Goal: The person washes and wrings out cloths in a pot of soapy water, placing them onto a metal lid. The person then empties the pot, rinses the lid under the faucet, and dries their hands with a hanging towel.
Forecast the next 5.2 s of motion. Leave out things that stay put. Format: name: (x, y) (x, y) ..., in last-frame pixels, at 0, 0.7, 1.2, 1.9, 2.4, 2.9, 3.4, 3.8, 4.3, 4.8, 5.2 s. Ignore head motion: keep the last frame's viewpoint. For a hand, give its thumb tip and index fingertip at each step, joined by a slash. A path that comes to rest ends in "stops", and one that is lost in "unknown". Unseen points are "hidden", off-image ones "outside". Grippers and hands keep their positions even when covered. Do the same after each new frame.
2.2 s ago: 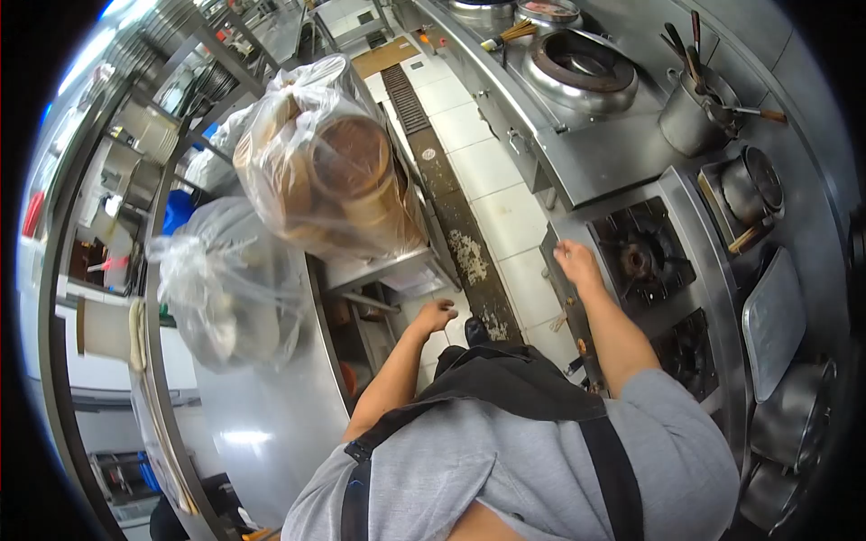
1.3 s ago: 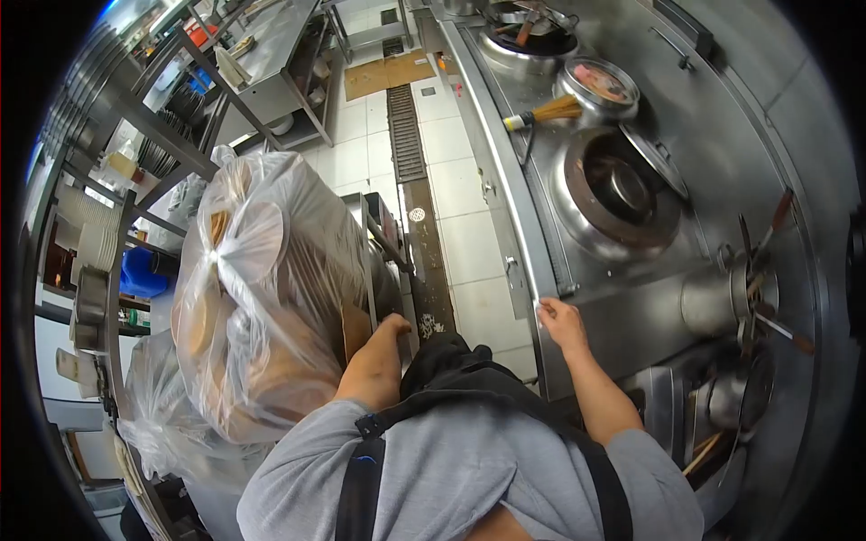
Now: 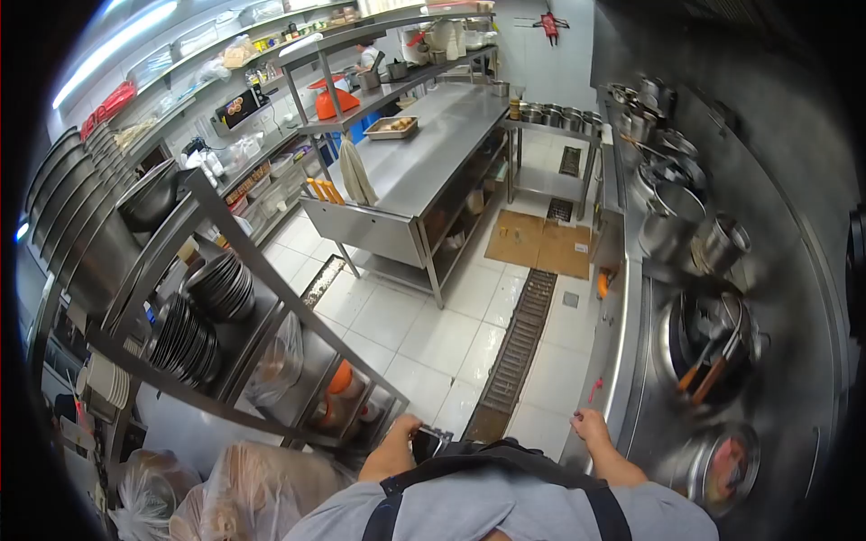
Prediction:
bamboo wok brush: (646, 505) (646, 505) (646, 505) (646, 505) (646, 505) (646, 505) (646, 505) (646, 505) (646, 505) (665, 478) (652, 489)
metal tongs: (596, 531) (596, 531) (596, 531) (596, 531) (596, 531) (596, 531) (596, 531) (596, 531) (596, 531) (596, 531) (627, 504)
left hand: (420, 424)/(417, 430) (437, 314)/(435, 320) (456, 303)/(452, 307) (483, 300)/(478, 302) (589, 374)/(587, 378) (786, 425)/(791, 424) (802, 448)/(812, 434) (781, 449)/(786, 446) (666, 460)/(666, 462) (649, 452)/(653, 452) (651, 448)/(655, 448)
right hand: (572, 417)/(576, 412) (577, 333)/(582, 331) (564, 319)/(568, 318) (575, 356)/(580, 357) (634, 454)/(636, 456) (663, 507)/(664, 509) (622, 540)/outside (662, 539)/outside (626, 511)/(628, 519) (653, 494)/(674, 495) (636, 510)/(649, 513)

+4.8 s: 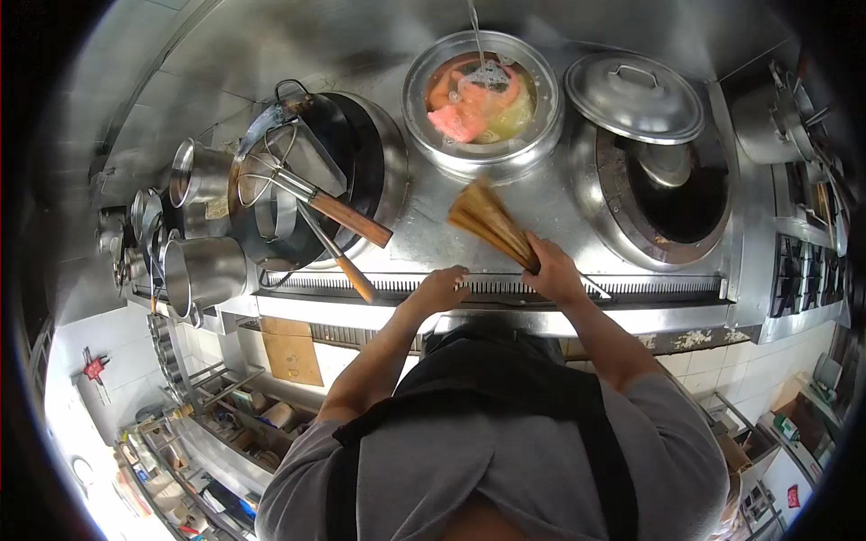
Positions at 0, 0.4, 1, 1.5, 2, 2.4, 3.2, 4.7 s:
bamboo wok brush: (501, 230) (519, 220) stops
metal tongs: (593, 284) (538, 244) (535, 256) (463, 244) (429, 253) (426, 256) (466, 280) (466, 280)
left hand: (467, 292)/(466, 273) (460, 293)/(459, 273) (466, 299)/(466, 279) (461, 300)/(460, 279) (452, 312)/(451, 290) (450, 308)/(447, 286) (451, 211)/(454, 186) (479, 55)/(476, 46)
right hand: (527, 273)/(528, 232) (550, 258)/(552, 233) (569, 258)/(571, 247) (494, 270)/(493, 260) (471, 23)/(471, 37) (487, 36)/(488, 56) (507, 167)/(506, 160) (568, 232)/(568, 227)

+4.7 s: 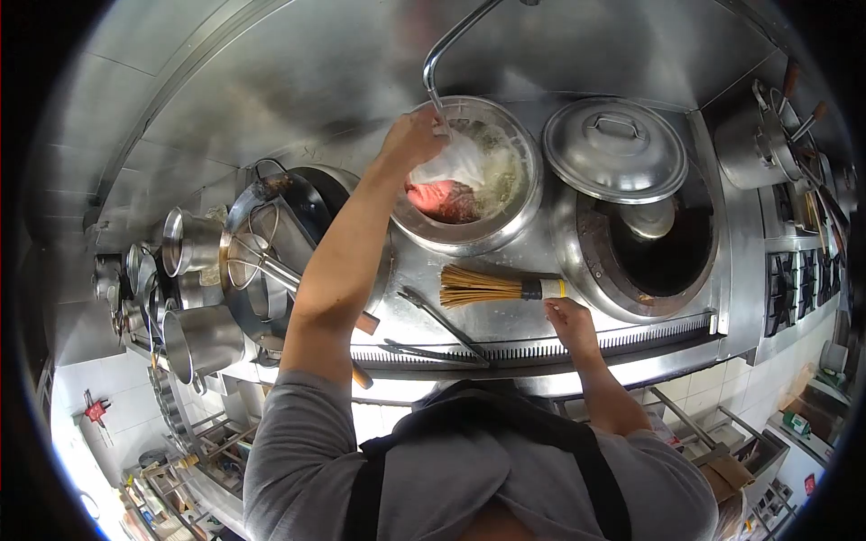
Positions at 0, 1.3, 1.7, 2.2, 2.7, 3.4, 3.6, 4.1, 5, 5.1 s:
off-white cloth: (451, 160) (447, 218) (432, 241) (448, 215) (392, 242) (453, 194) (436, 190) (373, 367) (458, 183) (459, 182)
left hand: (450, 139)/(446, 126) (451, 254)/(442, 229) (441, 301)/(442, 279) (453, 314)/(452, 293) (458, 335)/(458, 308) (435, 342)/(434, 321) (439, 352)/(436, 325) (445, 258)/(430, 231) (460, 183)/(454, 173) (469, 195)/(460, 181)
right hand: (548, 309)/(549, 303) (486, 183)/(484, 178) (453, 108)/(460, 121) (482, 180)/(484, 172) (470, 109)/(471, 112) (473, 132)/(475, 123) (465, 110)/(469, 102) (427, 192)/(429, 176) (483, 168)/(478, 161) (470, 179)/(462, 174)

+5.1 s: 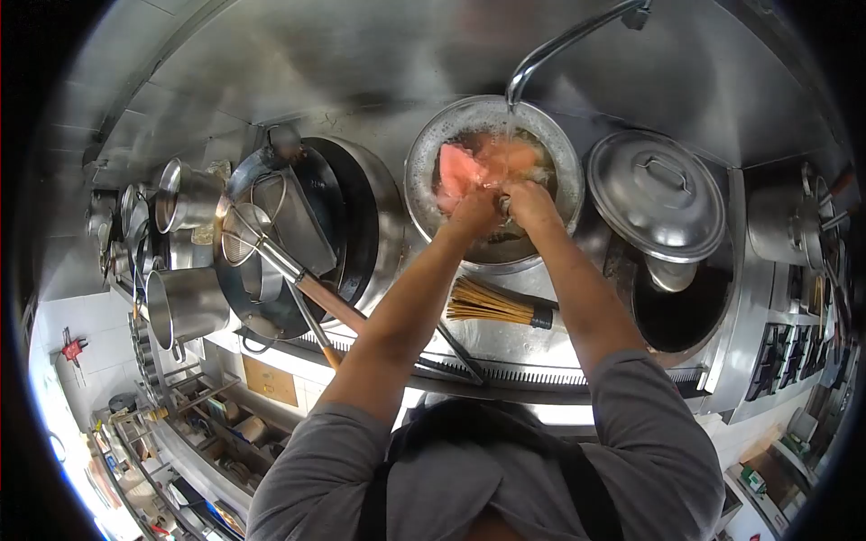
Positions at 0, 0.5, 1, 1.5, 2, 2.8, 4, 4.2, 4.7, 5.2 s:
off-white cloth: (503, 206) (475, 220) (415, 325) (370, 391) (377, 405) (444, 425) (509, 336) (539, 392) (488, 189) (484, 218)
left hand: (502, 209)/(494, 191) (509, 220)/(501, 205) (477, 214)/(472, 195) (450, 265)/(449, 256) (457, 257)/(461, 248) (462, 298)/(467, 282) (407, 210)/(416, 204) (437, 188)/(434, 188) (499, 205)/(489, 192) (496, 211)/(493, 202)
right hand: (507, 194)/(499, 186) (526, 184)/(524, 172) (502, 196)/(495, 188) (448, 261)/(440, 246) (451, 294)/(450, 280) (480, 285)/(479, 270) (607, 200)/(613, 193) (664, 131)/(668, 127) (522, 214)/(519, 196) (503, 231)/(504, 226)

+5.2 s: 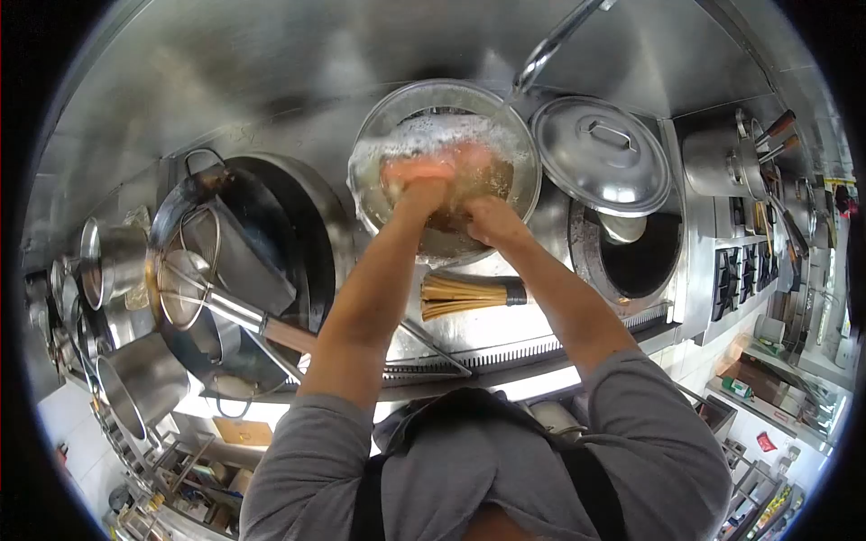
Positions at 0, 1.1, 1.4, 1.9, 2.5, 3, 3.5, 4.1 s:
chrome swivel faucet: (558, 37) (558, 37) (558, 37) (558, 37) (558, 37) (558, 37) (558, 37) outside
off-white cloth: (457, 211) (490, 151) (464, 167) (476, 154) (472, 182) (468, 137) (499, 210) (586, 366)
left hand: (450, 200)/(443, 190) (480, 107)/(488, 104) (466, 116)/(482, 126) (508, 179)/(504, 156) (475, 207)/(467, 177) (489, 176)/(474, 150) (492, 221)/(504, 194) outside
right hand: (468, 219)/(467, 214) (491, 209)/(521, 161) (470, 175)/(484, 141) (483, 141)/(473, 121) (510, 231)/(509, 176) (482, 143)/(468, 127) (498, 244)/(495, 216) (597, 380)/(606, 367)

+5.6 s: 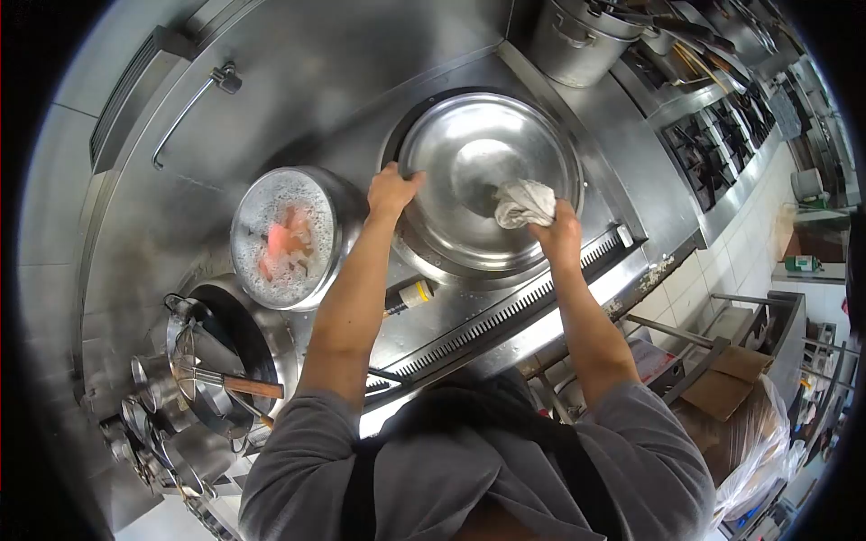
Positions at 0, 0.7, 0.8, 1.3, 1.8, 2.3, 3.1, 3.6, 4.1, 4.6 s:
off-white cloth: (524, 204) (503, 205) stops
off-white cloth: hidden hidden (295, 264) (291, 255) (240, 272) (223, 267) (234, 244) (296, 236) (275, 248) (269, 259)
left hand: (418, 172)/(394, 166) (301, 267)/(300, 258) (296, 258)/(290, 251) (285, 239)/(286, 225) (202, 251)/(203, 259) (165, 249)/(166, 256) (171, 248)/(165, 235) (295, 238)/(292, 234) (271, 231)/(287, 221) (251, 232)/(260, 214)
right hand: (532, 224)/(549, 209) (477, 311)/(477, 299) (449, 310)/(448, 297) (351, 303)/(351, 291) (252, 265)/(256, 251) (237, 214)/(240, 201) (299, 205)/(301, 189) (296, 231)/(296, 222) (252, 284)/(254, 270) (252, 232)/(255, 227)

